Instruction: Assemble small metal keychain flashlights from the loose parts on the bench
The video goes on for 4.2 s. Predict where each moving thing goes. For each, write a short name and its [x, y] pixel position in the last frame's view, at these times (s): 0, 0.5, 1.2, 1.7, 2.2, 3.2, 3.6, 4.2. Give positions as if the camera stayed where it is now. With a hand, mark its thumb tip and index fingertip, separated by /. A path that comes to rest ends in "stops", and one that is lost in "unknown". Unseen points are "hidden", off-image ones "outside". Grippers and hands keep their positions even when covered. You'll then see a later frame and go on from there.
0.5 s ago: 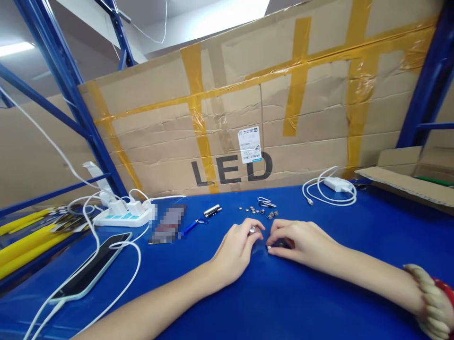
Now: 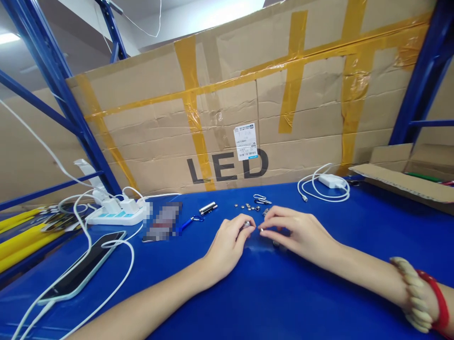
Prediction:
silver flashlight body: [246, 225] [253, 233] [250, 228] [252, 229] stops
left hand: [251, 225]/[256, 230] [257, 235]/[263, 236] [252, 228]/[258, 232] [254, 232]/[260, 233] stops
right hand: [264, 231]/[259, 232] [266, 232]/[259, 233] [263, 228]/[266, 235] [264, 241]/[262, 238] [266, 236]/[258, 237] [267, 236]/[261, 239] stops

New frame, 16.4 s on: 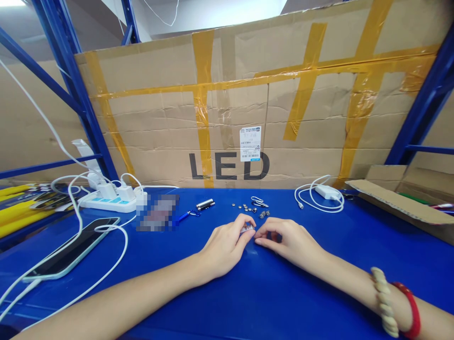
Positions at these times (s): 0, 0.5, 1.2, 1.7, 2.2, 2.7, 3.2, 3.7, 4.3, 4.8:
silver flashlight body: [247, 228] [247, 227] [247, 228] [247, 228] [247, 228] [247, 227] [249, 230] [250, 231] [254, 241] [258, 248]
small metal end cap: hidden hidden hidden hidden hidden hidden [258, 223] [258, 230] [260, 241] [264, 248]
left hand: [251, 230]/[255, 229] [252, 231]/[255, 229] [252, 229]/[255, 228] [253, 231]/[255, 230] [253, 231]/[255, 229] [252, 230]/[256, 229] [254, 233]/[257, 231] [254, 234]/[258, 232] [255, 243]/[259, 244] [259, 250]/[259, 256]

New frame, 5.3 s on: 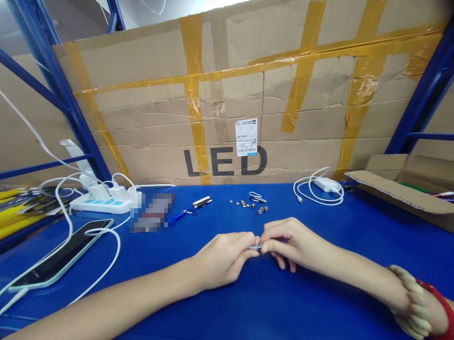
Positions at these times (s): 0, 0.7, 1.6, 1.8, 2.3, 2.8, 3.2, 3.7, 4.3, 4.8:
silver flashlight body: [254, 247] [249, 241] [238, 221] [234, 220] [228, 218] stops
small metal end cap: [260, 247] [257, 240] [244, 218] [240, 215] [233, 210] stops
silver carabiner clip: [258, 199] [258, 199] [258, 199] [258, 199] [258, 199] [264, 206] [264, 212] stops
left hand: [255, 249]/[254, 258] [255, 243]/[262, 238] [245, 220]/[250, 221] [243, 218]/[248, 219] [242, 220]/[234, 224] stops
right hand: [258, 245]/[264, 259] [254, 239]/[267, 259] [257, 225]/[252, 216] [259, 225]/[253, 215] [265, 219]/[266, 195] [265, 217]/[266, 210] [266, 218]/[268, 217] [266, 217]/[263, 212] [267, 217]/[261, 216] [266, 215]/[264, 218]

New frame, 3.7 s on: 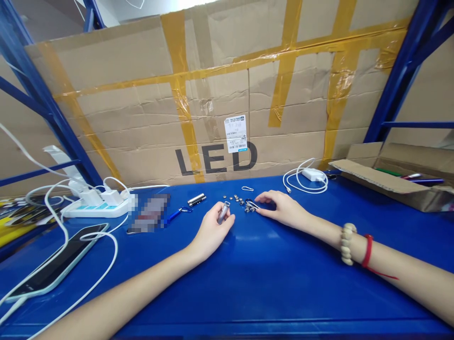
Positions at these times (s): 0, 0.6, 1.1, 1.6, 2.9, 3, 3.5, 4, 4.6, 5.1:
silver flashlight body: [223, 212] [223, 213] [223, 213] [222, 214] [227, 220] [227, 220] [232, 218] [234, 218] [239, 220] [235, 215]
small metal end cap: [227, 204] [227, 204] [227, 204] [224, 205] [230, 213] [230, 213] [236, 212] [241, 215] [243, 218] [239, 213]
silver carabiner clip: [253, 205] [251, 207] [251, 205] [241, 217] [245, 226] [245, 225] [250, 206] [248, 208] [245, 209] [244, 208]
left hand: [236, 214]/[229, 218] [235, 216]/[230, 218] [237, 214]/[230, 218] [239, 211]/[227, 219] [242, 217]/[235, 226] [241, 216]/[234, 226] [243, 216]/[240, 222] [243, 217]/[247, 219] [241, 215]/[244, 228] [238, 210]/[241, 221]
right hand: [258, 209]/[255, 205] [258, 209]/[253, 208] [257, 207]/[255, 210] [248, 222]/[240, 215] [244, 227]/[241, 235] [243, 227]/[242, 235] [253, 209]/[244, 207] [254, 211]/[242, 205] [252, 214]/[240, 211] [250, 213]/[237, 206]

